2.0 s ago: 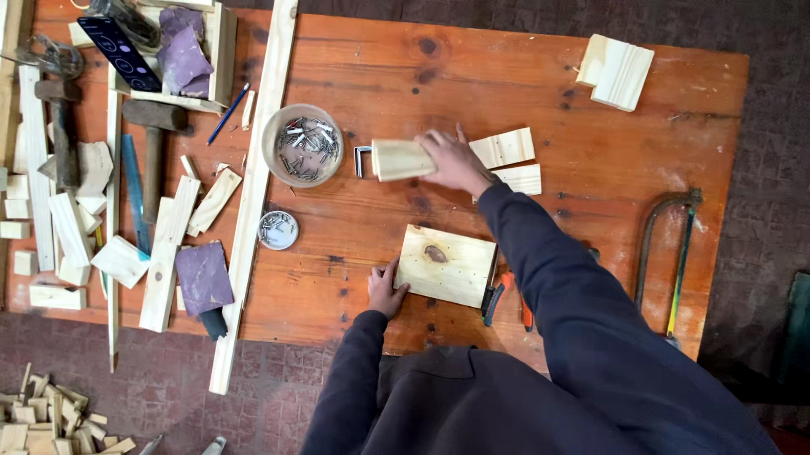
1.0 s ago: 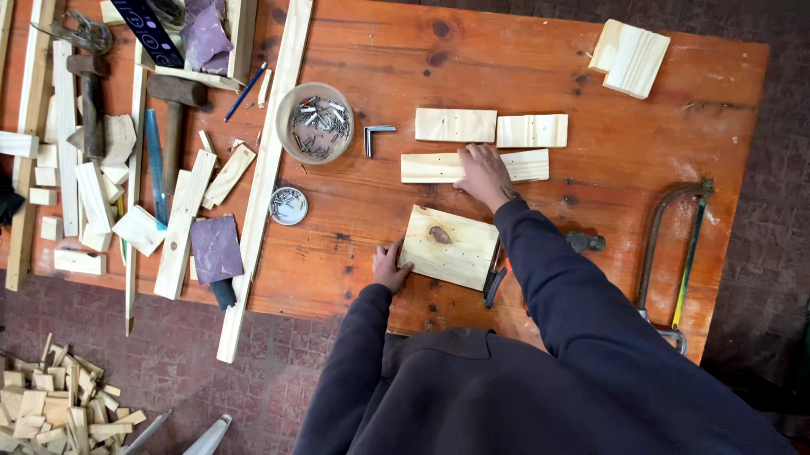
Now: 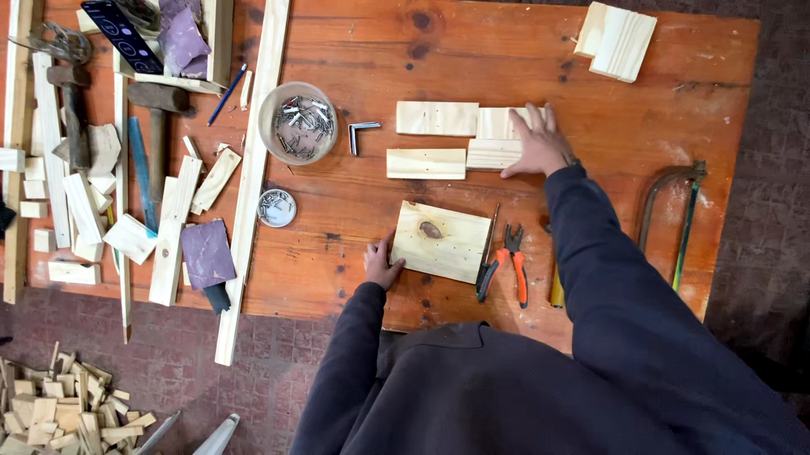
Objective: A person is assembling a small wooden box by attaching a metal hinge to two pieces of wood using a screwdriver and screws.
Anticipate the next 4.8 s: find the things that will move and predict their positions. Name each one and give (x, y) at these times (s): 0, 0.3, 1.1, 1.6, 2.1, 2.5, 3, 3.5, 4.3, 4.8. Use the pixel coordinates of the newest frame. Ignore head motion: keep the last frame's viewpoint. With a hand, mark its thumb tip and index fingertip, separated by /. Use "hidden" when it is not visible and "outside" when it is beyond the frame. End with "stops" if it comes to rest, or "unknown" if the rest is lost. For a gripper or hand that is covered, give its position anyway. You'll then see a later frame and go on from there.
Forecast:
orange-handled pliers: (509, 258) (509, 258) (509, 258) (509, 258) (528, 249) (533, 253) stops
left hand: (404, 259)/(393, 231) (403, 259)/(381, 234) (414, 261)/(407, 224) (385, 280)/(385, 265) (357, 289)/(356, 279) (362, 292)/(359, 285) (389, 295)/(385, 284) (312, 244)/(323, 244) (357, 256)/(355, 240) (373, 322)/(374, 311)
right hand: (500, 181)/(511, 113) (496, 180)/(512, 159) (496, 281)/(528, 264) (512, 268)/(540, 264) (509, 254)/(527, 241) (486, 261)/(489, 236) (485, 261)/(490, 264) (398, 271)/(406, 256) (510, 280)/(552, 269) (512, 278)/(542, 268)

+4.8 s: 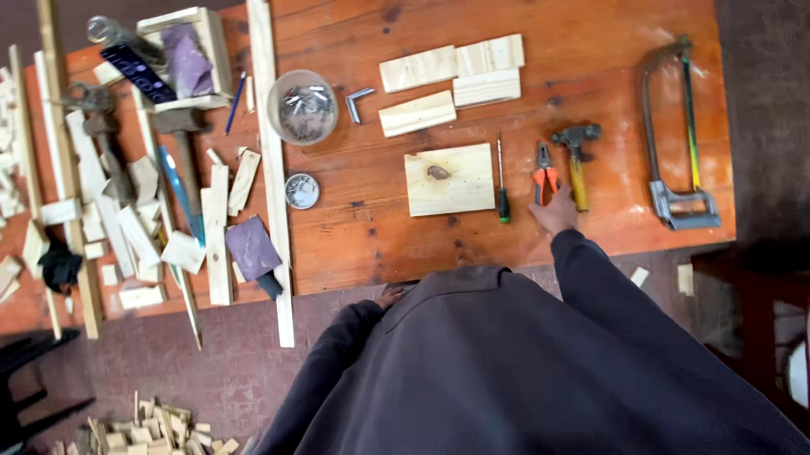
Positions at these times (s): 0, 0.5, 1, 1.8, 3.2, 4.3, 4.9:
orange-handled pliers: (545, 172) (393, 215) (212, 233) (192, 235) stops
hammer with yellow handle: (577, 159) (577, 159) (577, 159) (577, 159) (604, 157) (596, 157) (596, 157)
left hand: (412, 290)/(410, 283) (415, 228)/(403, 219) (239, 240)/(221, 245) (339, 257)/(341, 253) (395, 296)/(388, 308) (417, 251)/(405, 224) (422, 210)/(393, 185)
right hand: (529, 207)/(556, 191) (410, 266)/(406, 243) (414, 270)/(420, 258) (507, 226)/(518, 223) (596, 184)/(612, 187) (481, 123)/(492, 85) (504, 114)/(507, 85)

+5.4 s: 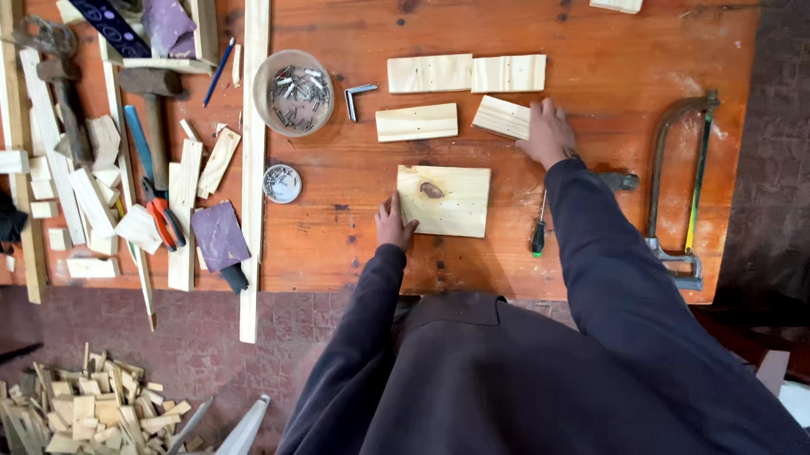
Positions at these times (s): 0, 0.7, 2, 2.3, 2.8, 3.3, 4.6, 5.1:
long narrow wooden plank: (416, 123) (416, 123) (441, 216) (438, 228) (441, 210) (439, 202) (433, 209) (435, 212)
wide wooden board with a knot: (443, 201) (450, 221) (436, 227) stops
left hand: (416, 220)/(393, 190) (421, 239)/(401, 205) (410, 236)/(392, 201) (410, 247)/(400, 220) (405, 256)/(389, 229) (402, 267)/(384, 244) (408, 240)/(396, 204) (402, 243)/(393, 209)
right hand: (517, 145)/(534, 109) (478, 212)/(498, 205) (463, 238)/(466, 205) (461, 243)/(460, 211) (467, 223)/(470, 196) (463, 209)/(468, 191) (456, 232)/(453, 199) (455, 236)/(477, 193)

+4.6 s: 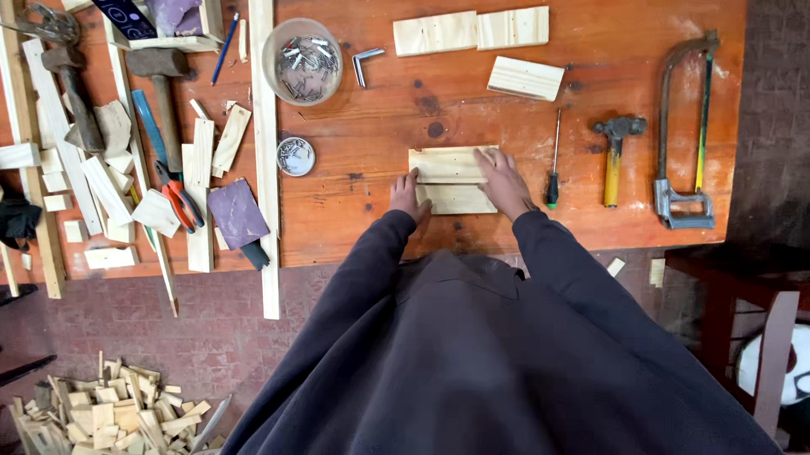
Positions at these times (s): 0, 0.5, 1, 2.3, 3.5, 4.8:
long narrow wooden plank: (456, 166) (458, 168) (446, 180) (442, 165) (440, 165) (443, 156)
wide wooden board with a knot: (454, 187) (453, 188) (442, 198) stops
left hand: (429, 203)/(415, 169) (423, 208)/(412, 174) (415, 216)/(405, 186) (408, 173)/(409, 163) (406, 186)/(395, 162) (402, 221)/(395, 201)
right hand: (480, 186)/(475, 153) (480, 189)/(499, 143) (466, 201)/(484, 165) (475, 168)/(471, 163) (473, 170)/(470, 162) (472, 165)/(474, 153)

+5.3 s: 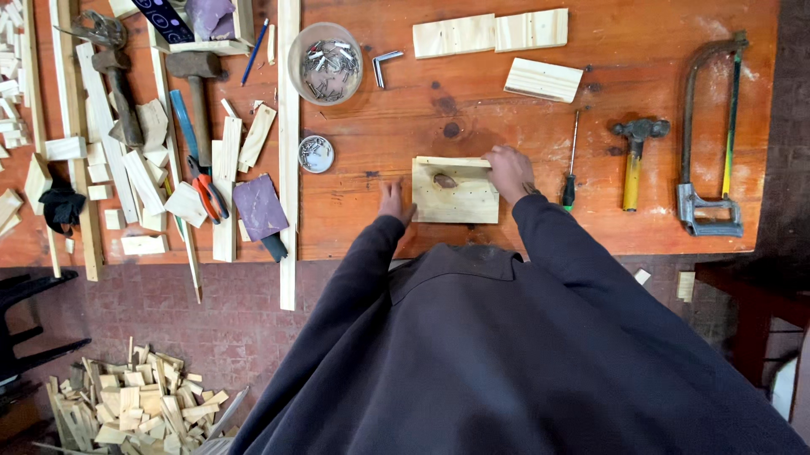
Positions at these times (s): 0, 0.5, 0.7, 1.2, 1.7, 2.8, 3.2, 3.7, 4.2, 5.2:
long narrow wooden plank: (454, 164) (460, 165) (459, 165) (460, 169) (461, 169) (487, 173) (485, 167) (459, 182) (458, 163) (460, 161)
left hand: (415, 206)/(402, 177) (432, 173)/(432, 162) (429, 172)/(431, 162) (427, 168)/(430, 165) (427, 166)/(431, 162) (450, 208)/(451, 205) (479, 222)/(478, 212) (437, 172)/(434, 162) (432, 165)/(423, 152) (430, 158)/(424, 148)
right hand: (490, 169)/(488, 168) (493, 171)/(487, 164) (493, 170)/(486, 163) (493, 175)/(488, 163) (492, 174)/(487, 163) (498, 171)/(535, 131) (482, 188)/(494, 172) (472, 197)/(472, 179) (479, 176)/(480, 145) (482, 159)/(485, 140)

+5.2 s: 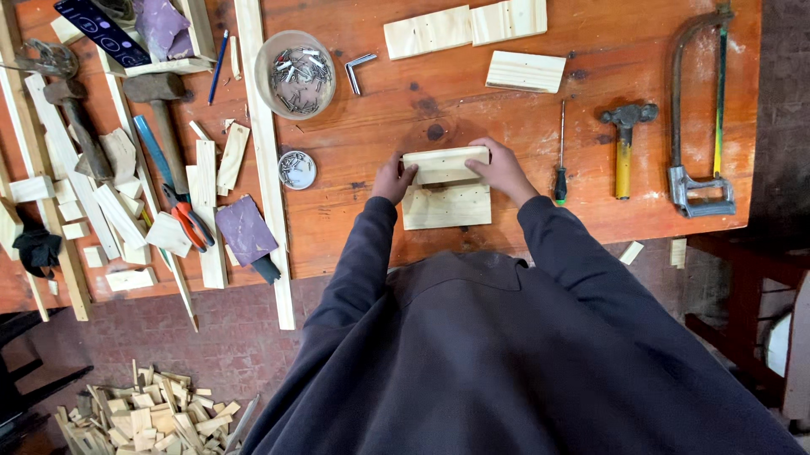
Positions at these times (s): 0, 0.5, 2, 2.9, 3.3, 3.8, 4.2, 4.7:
long narrow wooden plank: (445, 166) (442, 175) (446, 161) (447, 164) (446, 178) (419, 174) stops
left hand: (414, 166)/(406, 155) (410, 193)/(408, 184) (413, 175)/(418, 170) (411, 173)/(414, 171) (415, 203)/(419, 165) (419, 205)/(420, 169) (410, 214)/(396, 184) (392, 207)/(384, 183)
right hand: (468, 165)/(469, 145) (475, 182)/(471, 176) (475, 175)/(471, 162) (474, 175)/(474, 163) (473, 181)/(473, 164) (393, 122)/(395, 114) (356, 97)/(362, 94) (368, 100)/(373, 100)

